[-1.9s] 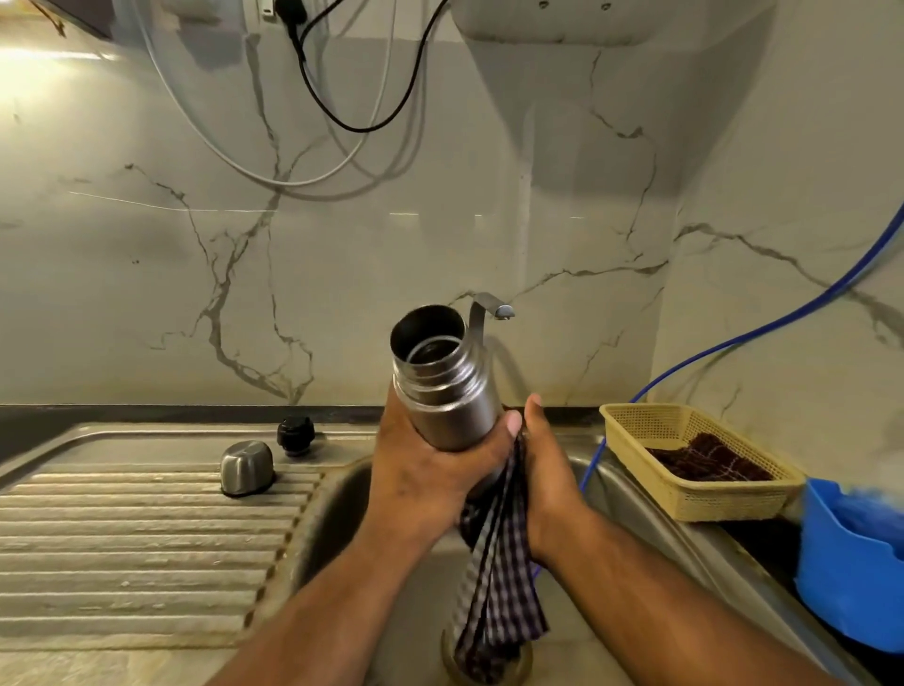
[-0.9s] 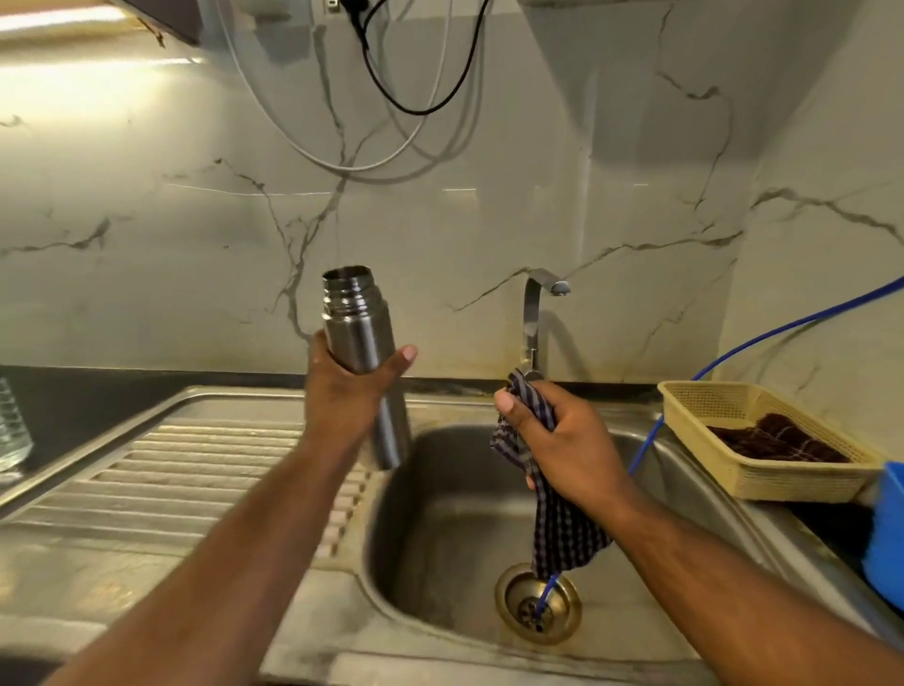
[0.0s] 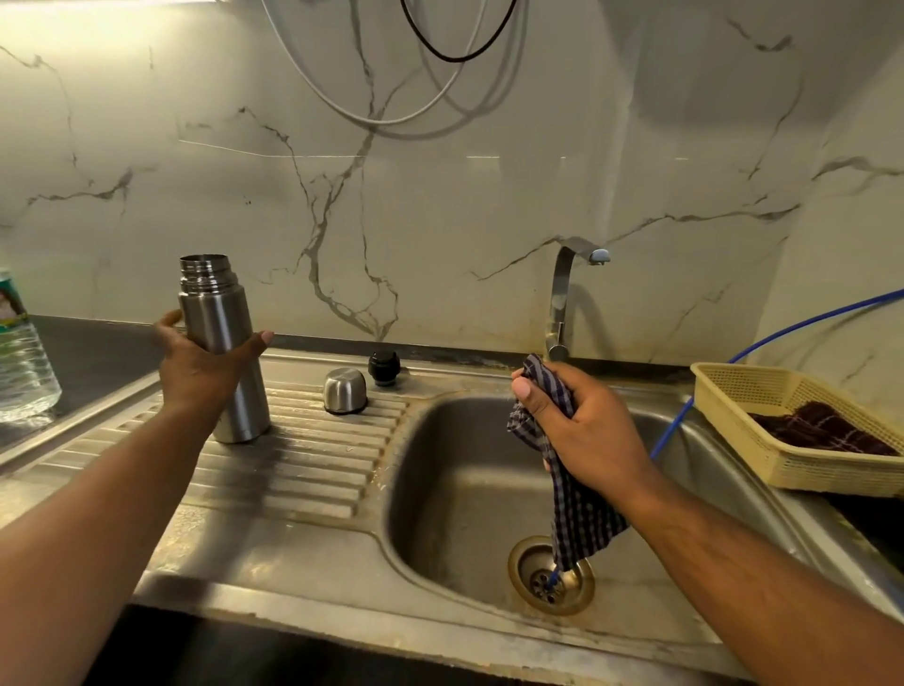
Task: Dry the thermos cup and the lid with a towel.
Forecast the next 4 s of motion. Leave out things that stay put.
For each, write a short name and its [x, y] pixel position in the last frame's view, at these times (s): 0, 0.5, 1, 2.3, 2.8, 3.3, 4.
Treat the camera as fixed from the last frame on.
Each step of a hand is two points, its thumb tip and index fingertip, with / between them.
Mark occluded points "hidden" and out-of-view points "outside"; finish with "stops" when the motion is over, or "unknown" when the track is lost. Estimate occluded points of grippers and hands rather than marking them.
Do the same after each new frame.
purple checkered towel: [568, 481] [576, 477] [584, 464] [599, 460] [576, 435] [556, 426] [627, 397]
small steel thermos cup: [345, 390] [366, 378] [384, 369] [528, 383] hidden hidden hidden
left hand: [273, 331]/[186, 313] [388, 368]/[355, 333] [399, 386]/[370, 347] [514, 366]/[526, 378] [559, 384]/[574, 396] [548, 360]/[572, 369] [580, 389]/[605, 389]
right hand: [520, 378]/[520, 374] [523, 383]/[528, 364] [540, 374]/[541, 355] [605, 336]/[608, 342] [571, 361]/[585, 318] [537, 402]/[544, 339] [613, 362]/[587, 382]

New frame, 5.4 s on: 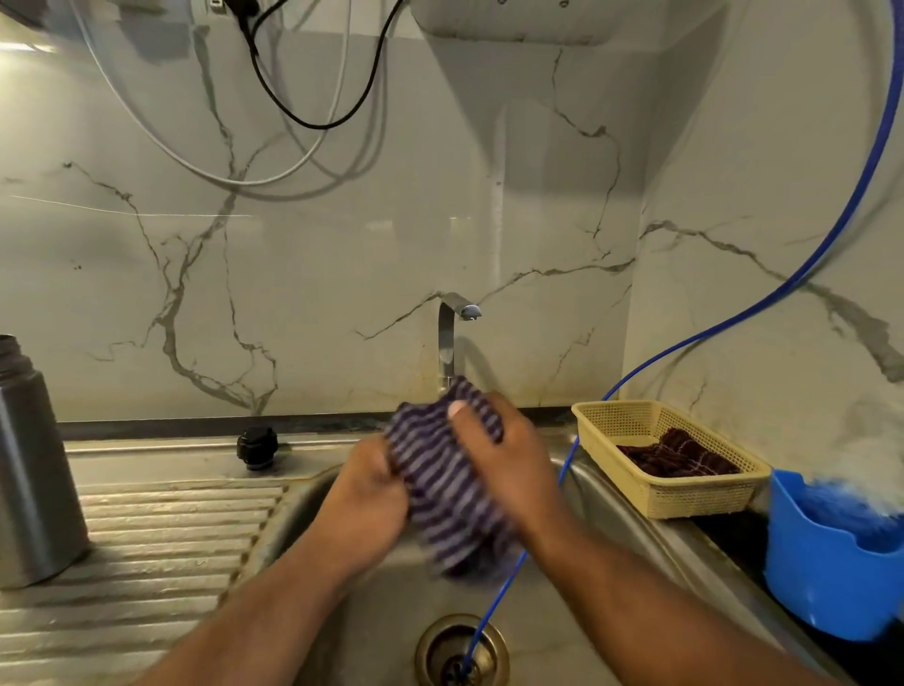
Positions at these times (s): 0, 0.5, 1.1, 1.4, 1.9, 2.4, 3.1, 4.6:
purple checkered towel: [449, 481] [486, 452] [491, 442] [416, 485] [464, 473] [465, 462] [449, 481] [400, 508]
small steel thermos cup: hidden hidden [448, 431] hidden hidden hidden [392, 429] [372, 459]
left hand: [439, 452]/[462, 446] [448, 434]/[479, 434] [433, 419]/[467, 411] [415, 426]/[446, 439] [437, 443]/[460, 456] [437, 470]/[461, 485] [407, 419]/[407, 412] [363, 388]/[410, 416]
right hand: [462, 405]/[452, 414] [504, 388]/[459, 420] [505, 383]/[468, 408] [427, 416]/[442, 388] [467, 392]/[460, 414] [458, 394]/[433, 423] [463, 420]/[470, 423] [412, 513]/[378, 465]

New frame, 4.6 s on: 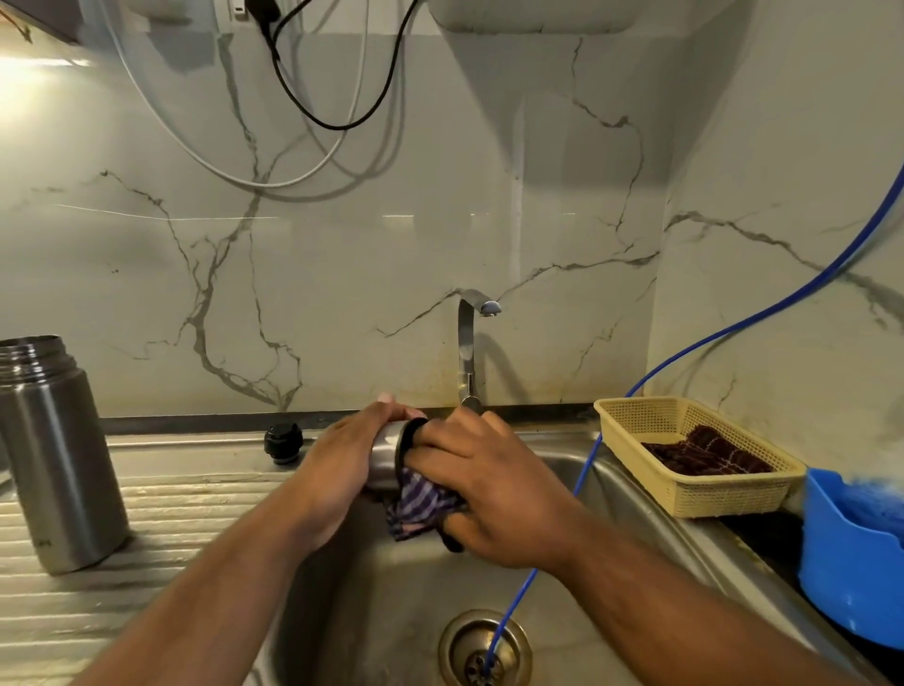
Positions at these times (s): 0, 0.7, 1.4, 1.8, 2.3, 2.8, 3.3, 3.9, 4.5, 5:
purple checkered towel: [422, 502] [425, 487] [430, 445] [445, 454] [452, 499] [500, 451] [468, 482] [450, 482] [484, 484] [459, 518]
small steel thermos cup: [394, 454] [429, 413] [379, 412] [425, 396] [476, 422] hidden hidden [461, 417] [394, 406] [198, 471]
left hand: [385, 384]/[431, 411] [422, 393]/[441, 407] [391, 377]/[425, 400] [399, 401]/[416, 399] [449, 420]/[479, 436] [476, 466]/[480, 493] [449, 429]/[481, 444] [436, 423]/[473, 428] [373, 391]/[398, 401] [196, 472]/[194, 485]
right hand: [434, 507]/[400, 460] [419, 460]/[426, 423] [439, 445]/[430, 385] [440, 440]/[465, 371] [456, 459]/[470, 392] [494, 396]/[458, 412] [456, 422]/[475, 385] [449, 442]/[462, 396] [469, 443]/[472, 444] [443, 465]/[453, 459]

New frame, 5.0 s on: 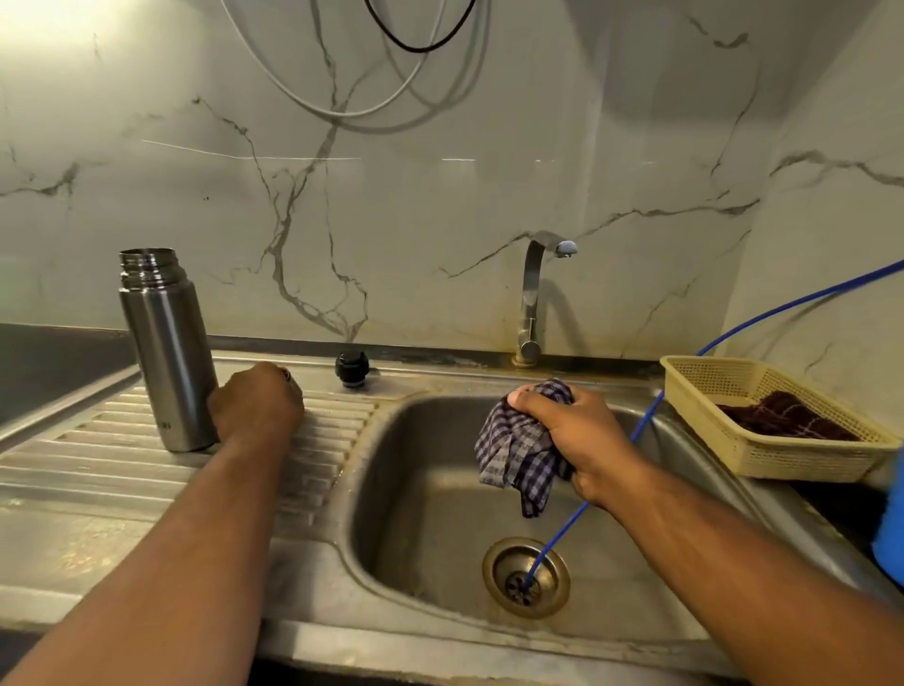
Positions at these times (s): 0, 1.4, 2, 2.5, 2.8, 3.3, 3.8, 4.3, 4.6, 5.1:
purple checkered towel: [518, 447] [518, 443] [533, 399] [561, 405] [574, 396] [502, 390] [529, 395] [529, 394] [552, 398] [544, 405]
black thermos stopper lid: [352, 368] [367, 345] [465, 365] [482, 392] [494, 390] [473, 411] hidden hidden hidden [513, 378]
left hand: [282, 383]/[279, 394] [379, 360]/[356, 336] [478, 364]/[470, 376] [477, 379]/[480, 394] [480, 385]/[478, 379] [477, 387]/[498, 388] [506, 376]/[516, 385] [502, 377]/[524, 385] [530, 373]/[551, 384] [519, 386]/[528, 354]
right hand: [507, 397]/[515, 394] [513, 394]/[522, 385] [547, 390]/[541, 376] [552, 376]/[574, 375] [560, 363]/[570, 356] [492, 387]/[478, 354] [494, 419]/[505, 330] [502, 435]/[508, 340] [516, 400]/[532, 330] [544, 332]/[524, 348]

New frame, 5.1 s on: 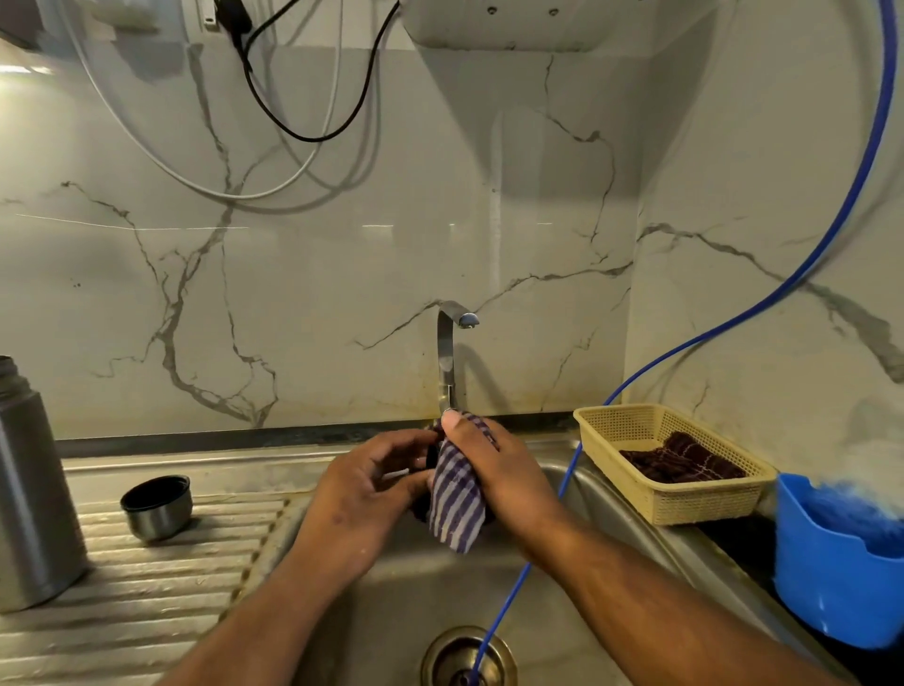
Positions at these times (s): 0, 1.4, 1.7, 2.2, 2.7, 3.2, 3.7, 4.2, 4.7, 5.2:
purple checkered towel: [458, 488] [438, 482] [441, 495] [436, 495] [461, 491] [442, 494] [445, 490] [450, 496] [447, 488] [468, 493]
black thermos stopper lid: [422, 464] hidden hidden [395, 513] [416, 476] [413, 476] [409, 477] [405, 477] [409, 506] [434, 472]
left hand: [431, 470]/[437, 434] [411, 458]/[434, 482] [427, 465]/[446, 440] [412, 460]/[439, 486] [432, 487]/[450, 441] [421, 466]/[451, 483] [429, 468]/[450, 479] [431, 464]/[450, 453] [421, 456]/[459, 474] [442, 476]/[452, 442]
right hand: [448, 414]/[434, 427] [407, 498]/[421, 409] [437, 411]/[428, 422] [403, 498]/[413, 419] [455, 414]/[429, 465] [415, 474]/[422, 413] [447, 422]/[444, 406] [445, 414]/[432, 424] [423, 489]/[424, 411] [461, 417]/[438, 470]

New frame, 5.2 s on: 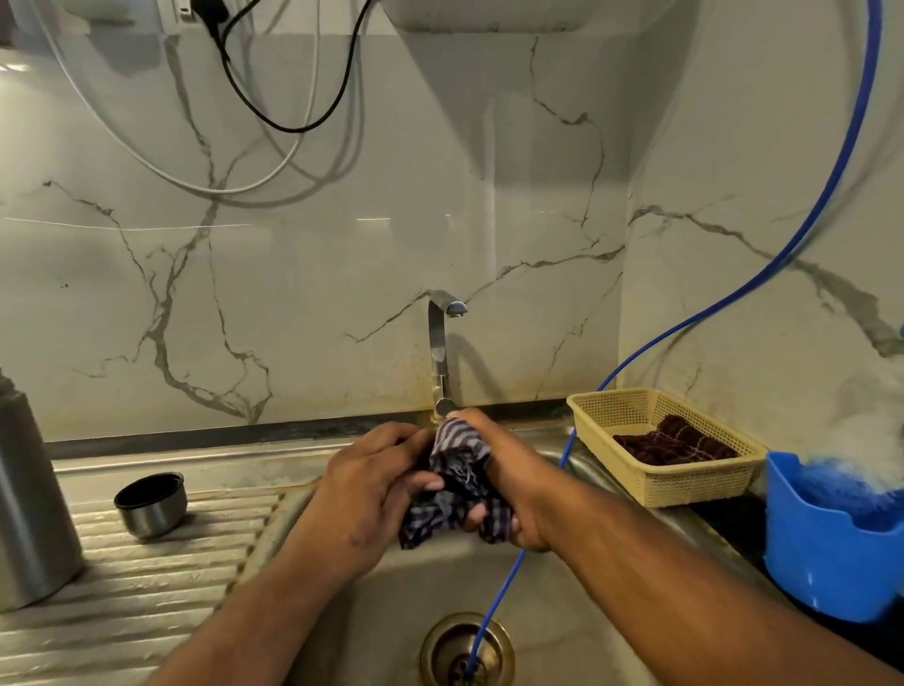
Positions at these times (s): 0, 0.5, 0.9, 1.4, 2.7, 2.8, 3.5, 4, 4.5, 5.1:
purple checkered towel: [456, 481] [424, 481] [445, 477] [431, 480] [408, 476] [411, 483] [437, 480] [445, 453] [419, 496] [440, 495]
black thermos stopper lid: [422, 461] [383, 492] [402, 458] hidden [385, 427] [393, 428] [391, 442] [361, 421] [385, 473] [419, 433]
left hand: [430, 464]/[440, 431] [397, 452]/[427, 467] [410, 462]/[431, 426] [407, 440]/[428, 428] [365, 422]/[399, 430] [373, 420]/[401, 422] [415, 437]/[410, 401] [349, 412]/[369, 402] [354, 397]/[398, 428] [426, 452]/[437, 397]
right hand: [449, 405]/[427, 458] [395, 486]/[400, 414] [438, 405]/[421, 448] [440, 396]/[418, 406] [396, 442]/[406, 396] [410, 425]/[414, 396] [438, 402]/[416, 426] [479, 390]/[446, 409] [383, 474]/[391, 414] [447, 397]/[430, 414]

